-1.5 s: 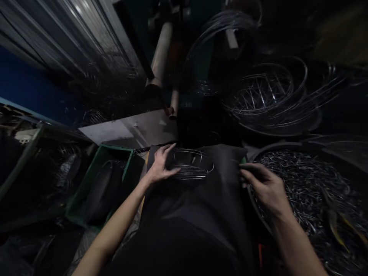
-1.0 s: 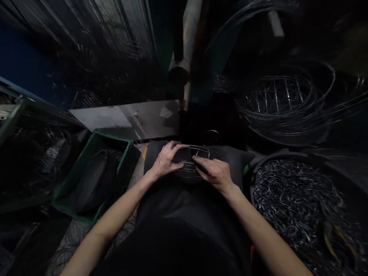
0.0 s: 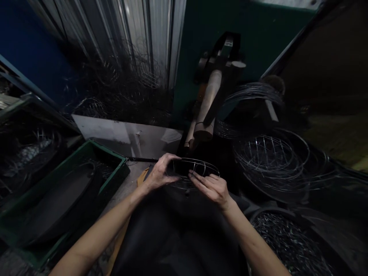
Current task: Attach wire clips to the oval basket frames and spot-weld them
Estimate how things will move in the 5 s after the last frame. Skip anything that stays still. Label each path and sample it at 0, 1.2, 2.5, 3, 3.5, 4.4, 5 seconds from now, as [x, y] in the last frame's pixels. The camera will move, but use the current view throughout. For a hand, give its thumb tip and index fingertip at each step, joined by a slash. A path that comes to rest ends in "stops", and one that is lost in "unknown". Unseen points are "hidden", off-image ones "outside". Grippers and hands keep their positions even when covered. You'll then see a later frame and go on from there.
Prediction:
oval wire basket frame: [194, 172] [193, 164] [190, 183] [184, 183] [187, 180] [191, 178] [194, 171]
small bent wire clip: [194, 167] [194, 159] hidden hidden hidden hidden hidden
small bent wire clip: hidden hidden hidden hidden [236, 213] [195, 172] [194, 165]
left hand: [180, 177]/[181, 160] [181, 168]/[180, 154] [172, 185]/[173, 165] [171, 182]/[172, 167] [175, 177]/[177, 162] [182, 180]/[186, 165] [182, 175]/[186, 160]
right hand: [198, 180]/[190, 176] [198, 172]/[190, 168] unknown

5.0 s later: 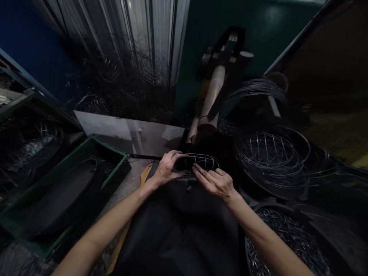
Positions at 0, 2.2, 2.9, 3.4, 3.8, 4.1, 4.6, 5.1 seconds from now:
oval wire basket frame: [195, 167] [182, 174] [189, 179] [195, 178] [195, 172] [196, 167] [197, 159] [205, 157]
small bent wire clip: hidden hidden hidden [202, 173] [194, 165] [194, 162] [194, 155] [203, 153]
left hand: [183, 171]/[186, 157] [168, 174]/[170, 159] [174, 176]/[179, 162] [182, 178]/[192, 164] [179, 173]/[185, 158] [179, 172]/[184, 158] [181, 165]/[185, 151] [189, 163]/[194, 149]

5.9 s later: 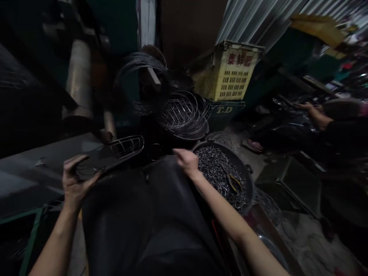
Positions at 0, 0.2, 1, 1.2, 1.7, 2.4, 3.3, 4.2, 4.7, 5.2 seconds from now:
oval wire basket frame: [131, 164] [126, 170] [141, 168] [142, 164] [147, 165] [146, 161] [139, 149] [133, 150] [141, 165] [139, 160]
small bent wire clip: hidden hidden hidden [186, 175] [152, 164] [141, 157] [134, 147] hidden hidden hidden
right hand: [167, 157]/[163, 150] [196, 149]/[196, 143] unknown

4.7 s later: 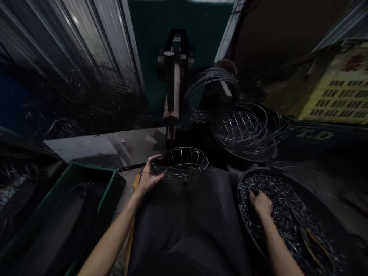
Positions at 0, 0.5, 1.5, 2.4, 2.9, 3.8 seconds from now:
oval wire basket frame: [181, 164] [181, 159] [188, 164] [187, 158] [187, 156] [185, 152]
small bent wire clip: hidden hidden [189, 154] [184, 153] [182, 153] [181, 149]
left hand: [164, 172]/[159, 157] [166, 168]/[166, 152] [177, 169]/[181, 154] [174, 165]/[177, 150] [172, 165]/[176, 151] [172, 161]/[175, 147]

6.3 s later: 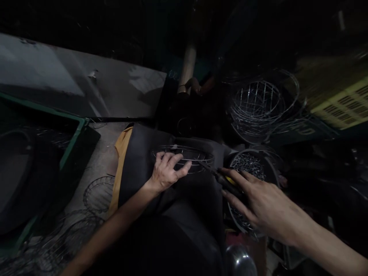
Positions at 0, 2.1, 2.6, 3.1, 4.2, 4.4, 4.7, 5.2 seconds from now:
oval wire basket frame: [183, 159] [182, 148] [183, 145] [182, 148] [186, 131] [185, 125] [185, 122] [185, 119]
yellow-handled pliers: [223, 178] [259, 204] [262, 206] [267, 211] hidden hidden hidden hidden
small bent wire clip: hidden hidden hidden [205, 161] [183, 125] [183, 120] [183, 117] [183, 116]
left hand: [183, 168]/[191, 165] [164, 153]/[166, 128] [167, 147]/[167, 126] [174, 148]/[179, 127] [171, 136]/[174, 119] [172, 130]/[175, 116] [173, 129]/[175, 113] [173, 127]/[175, 111]
right hand: [226, 191]/[222, 169] [239, 184]/[240, 194] unknown

